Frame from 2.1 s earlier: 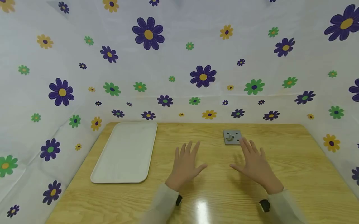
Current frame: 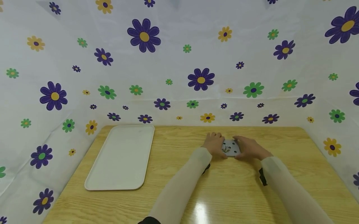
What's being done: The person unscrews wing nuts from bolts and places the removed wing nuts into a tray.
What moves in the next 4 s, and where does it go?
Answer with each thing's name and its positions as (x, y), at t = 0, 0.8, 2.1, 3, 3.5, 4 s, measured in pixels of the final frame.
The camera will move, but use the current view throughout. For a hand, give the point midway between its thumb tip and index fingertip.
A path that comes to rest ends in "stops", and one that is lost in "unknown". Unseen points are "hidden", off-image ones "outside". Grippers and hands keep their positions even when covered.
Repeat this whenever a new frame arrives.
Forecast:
gray square plate with holes and a bolt: (231, 148) (231, 155) (234, 152) (226, 159) stops
metal wing nut: (227, 150) (225, 159) (226, 161) hidden hidden hidden
left hand: (218, 146) (216, 153) (220, 154) (217, 155) stops
right hand: (224, 144) (227, 150) (223, 150) (216, 158) (215, 157) (215, 155)

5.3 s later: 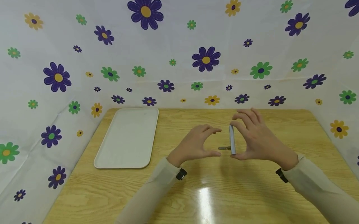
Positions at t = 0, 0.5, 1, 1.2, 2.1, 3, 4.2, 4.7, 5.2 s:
left hand: (213, 141) (213, 143) (213, 146) (213, 146) (213, 144) (214, 148) (215, 149) (214, 144) (214, 142)

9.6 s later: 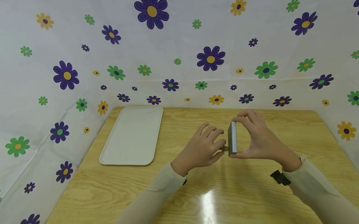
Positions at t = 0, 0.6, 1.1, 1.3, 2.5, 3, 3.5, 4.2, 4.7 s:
metal wing nut: (224, 149) (225, 149) (226, 152) (227, 153) (227, 155) (227, 155) (226, 153) stops
left hand: (215, 146) (216, 147) (217, 150) (217, 152) (216, 148) (218, 153) (217, 149) (216, 149) (216, 154)

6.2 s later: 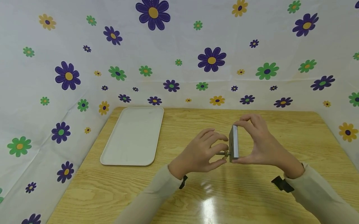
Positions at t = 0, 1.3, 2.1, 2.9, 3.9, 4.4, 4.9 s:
left hand: (219, 151) (223, 145) (219, 152) (216, 152) (214, 147) stops

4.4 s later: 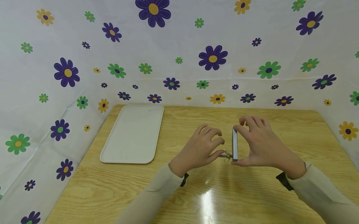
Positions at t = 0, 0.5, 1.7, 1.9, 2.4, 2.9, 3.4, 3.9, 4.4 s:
left hand: (215, 145) (215, 147) (214, 148) (214, 146) (216, 153) (214, 146) (215, 156) (215, 146) (216, 152)

